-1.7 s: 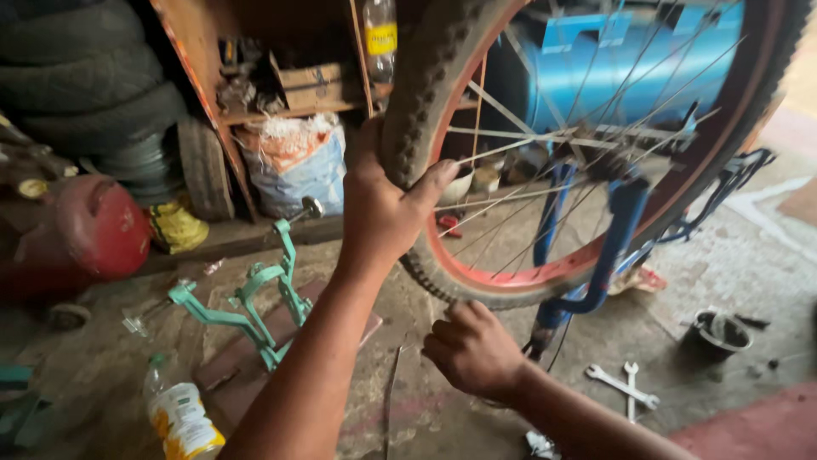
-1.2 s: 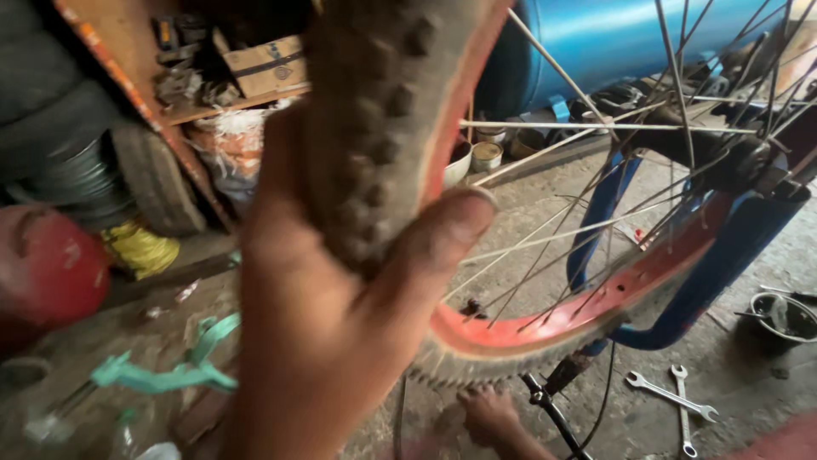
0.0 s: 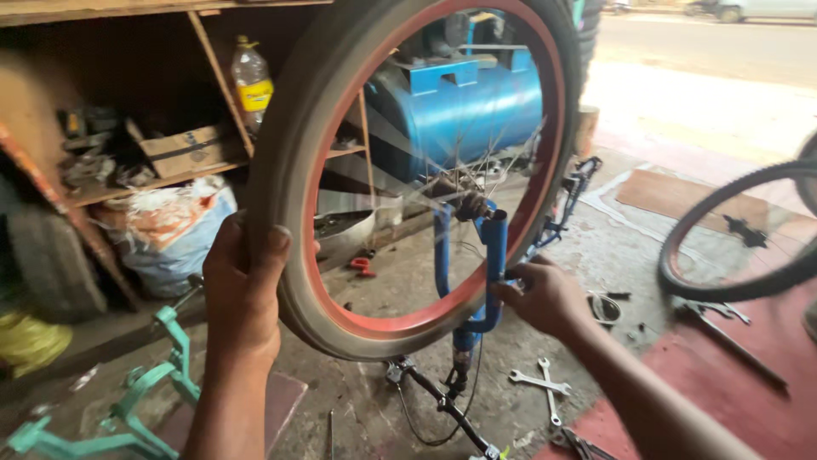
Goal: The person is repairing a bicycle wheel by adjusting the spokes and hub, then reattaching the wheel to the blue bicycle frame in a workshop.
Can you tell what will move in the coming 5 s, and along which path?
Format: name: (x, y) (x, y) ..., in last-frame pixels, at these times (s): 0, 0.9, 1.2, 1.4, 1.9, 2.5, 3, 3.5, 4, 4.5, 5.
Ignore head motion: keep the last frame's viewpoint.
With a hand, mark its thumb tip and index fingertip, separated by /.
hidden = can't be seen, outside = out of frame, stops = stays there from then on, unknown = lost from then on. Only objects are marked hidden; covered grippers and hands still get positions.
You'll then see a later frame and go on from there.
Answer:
red-rimmed bicycle wheel with knobby tire: (428, 179) (415, 193) (421, 196) (422, 196) (416, 199) (421, 196) (412, 197) stops
small round metal spoke wrench: hidden hidden hidden hidden hidden hidden (454, 283) (451, 291) (448, 299) (458, 287) (449, 292)
left hand: (282, 235)/(281, 216) (413, 396)/(388, 355) (415, 433)/(408, 380) (410, 422)/(405, 393) (384, 428)/(391, 379) (408, 442)/(394, 396) (411, 429)/(409, 351) (407, 440)/(413, 368) (404, 433)/(405, 351) (411, 430)/(406, 359) (420, 429)/(416, 354)
right hand: (494, 291)/(504, 281) (469, 285)/(488, 278) (466, 285)/(488, 280) (468, 286)/(490, 285) (466, 285)/(488, 285) (475, 295)/(494, 287) (462, 284)/(455, 275) (444, 297)/(447, 286) (454, 287)/(447, 280) (468, 283)/(461, 273) (456, 288)/(457, 291)

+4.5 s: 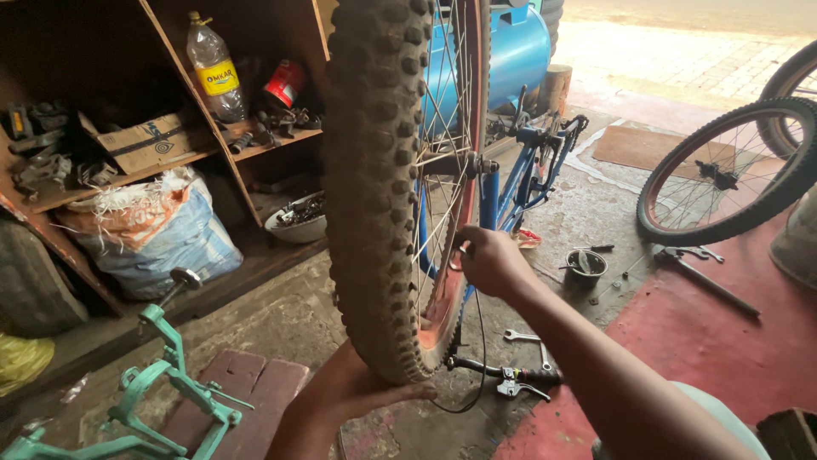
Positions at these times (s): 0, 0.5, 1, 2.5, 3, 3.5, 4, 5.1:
small round metal spoke wrench: (458, 258) (449, 264) (450, 269) (427, 283) (462, 263) (443, 268) (435, 280) (430, 283)
left hand: (429, 400)/(414, 333) (437, 398)/(423, 327) (437, 385)/(419, 318) (424, 402)/(420, 334) (436, 384)/(410, 324) (423, 390)/(406, 336) stops
right hand: (465, 253)/(457, 245) (454, 260)/(454, 263) (455, 260)/(448, 255) (429, 267)/(427, 271) (464, 265)/(462, 250) (439, 272)/(443, 256) (433, 285)/(440, 267) (429, 287)/(443, 272)

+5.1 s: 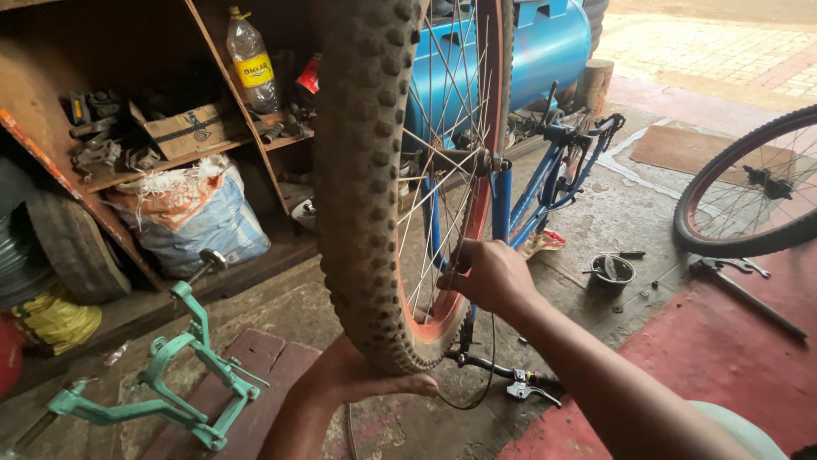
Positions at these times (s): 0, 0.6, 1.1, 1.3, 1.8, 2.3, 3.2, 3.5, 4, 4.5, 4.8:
small round metal spoke wrench: (447, 279) (449, 267) (447, 272) (448, 270) (448, 281) (449, 269) (452, 275) (451, 269) (457, 257) (522, 222) hidden
left hand: (430, 389)/(425, 322) (424, 392)/(422, 324) (426, 392)/(425, 325) (425, 394)/(424, 328) (427, 394)/(426, 328) (424, 390)/(425, 333) (430, 395)/(428, 326) (424, 396)/(423, 336) (371, 299)/(353, 258) (400, 400)/(401, 358) (402, 379)/(405, 358)
right hand: (444, 283)/(460, 268) (447, 274)/(449, 259) (448, 271)/(442, 261) (454, 262)/(446, 253) (445, 288)/(462, 274) (457, 261)/(449, 256) (445, 281)/(455, 267) (450, 269)/(449, 261) (463, 250)/(454, 252) (519, 223)/(510, 217) (495, 250)/(513, 228)

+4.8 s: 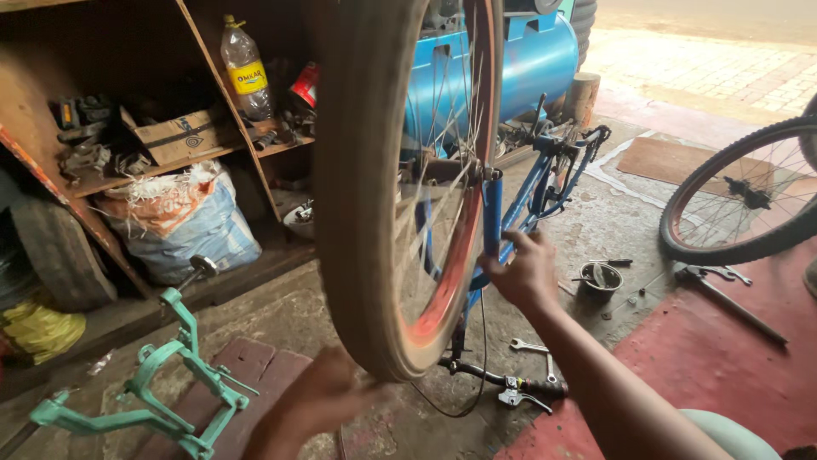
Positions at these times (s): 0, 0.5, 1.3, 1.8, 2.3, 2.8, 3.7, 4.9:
small round metal spoke wrench: hidden hidden hidden hidden hidden (501, 258) (452, 269) hidden
left hand: (391, 389)/(394, 368) (399, 378)/(382, 327) (427, 382)/(417, 353) (424, 386)/(414, 352) (419, 383)/(410, 345) (424, 391)/(396, 322) (419, 404)/(400, 332) (420, 405)/(409, 346)
right hand: (482, 258)/(500, 237) (470, 261)/(490, 261) (471, 265)/(492, 265) (471, 264)/(491, 266) (472, 264)/(492, 266) (484, 262)/(498, 254) (442, 273)/(452, 260) (446, 267)/(439, 261)

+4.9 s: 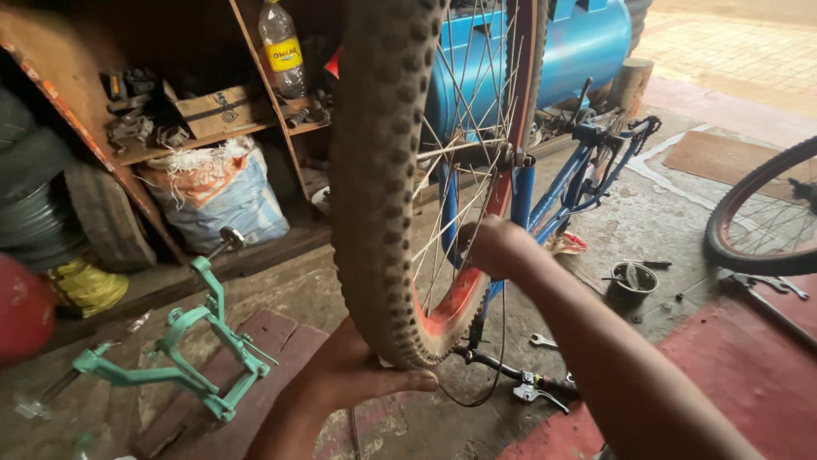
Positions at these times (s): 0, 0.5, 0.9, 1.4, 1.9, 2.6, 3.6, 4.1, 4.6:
small round metal spoke wrench: hidden (473, 266) (458, 263) (459, 269) (457, 271) (446, 290) (450, 285) (531, 223) (559, 212)
left hand: (428, 387)/(422, 327) (432, 383)/(425, 320) (435, 374)/(437, 306) (430, 373)/(429, 310) (440, 383)/(448, 307) (426, 385)/(442, 308) (433, 392)/(444, 311) (383, 274)/(365, 236) (411, 375)/(403, 355)
right hand: (466, 251)/(459, 243) (478, 256)/(474, 251) (459, 261)/(460, 251) (459, 270)/(456, 262) (461, 276)/(450, 255) (436, 283)/(468, 275) (458, 279)/(452, 276) (532, 216)/(533, 211) (553, 187)/(543, 214)

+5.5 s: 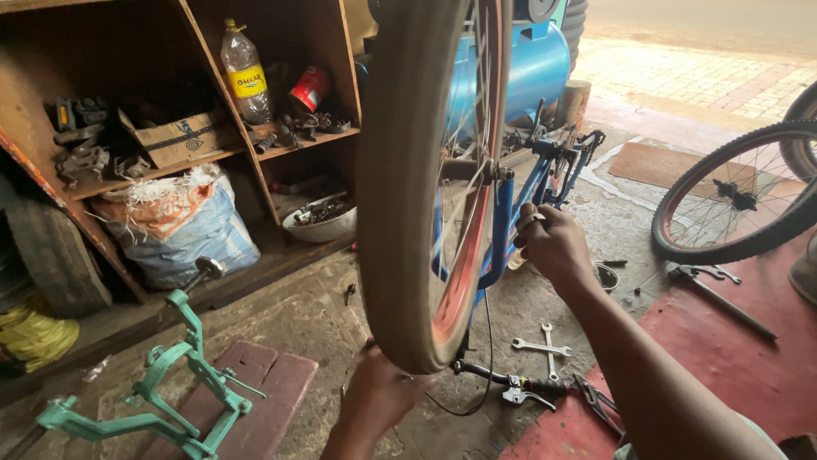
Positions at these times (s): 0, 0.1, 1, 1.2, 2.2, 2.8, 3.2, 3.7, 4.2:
red-rimmed bicycle wheel with knobby tire: (434, 171) (433, 171) (434, 172) (486, 143) (353, 160) (405, 181) (401, 177) (361, 226) (344, 195)
blue bicycle frame: (521, 204) (521, 204) (521, 204) (521, 204) (519, 234) (557, 214) (541, 197) (518, 218) (503, 243)
small round metal spoke wrench: (532, 220) (530, 220) (539, 253) (541, 286) (619, 353) (619, 353) hidden hidden hidden
left hand: (432, 370)/(430, 353) (449, 385)/(438, 348) (329, 281)/(321, 246) (401, 207)/(361, 179) (482, 204)/(462, 220) (486, 213)/(491, 246) (477, 224)/(483, 249) (486, 244)/(487, 248) (504, 244)/(488, 263)
right hand: (523, 205)/(518, 228) (520, 207)/(517, 223) (526, 253)/(526, 245) (536, 289)/(533, 284) (652, 236)/(644, 228) (627, 222)/(621, 212) (543, 194)/(543, 177) (499, 189)/(509, 191) (483, 194)/(486, 197)

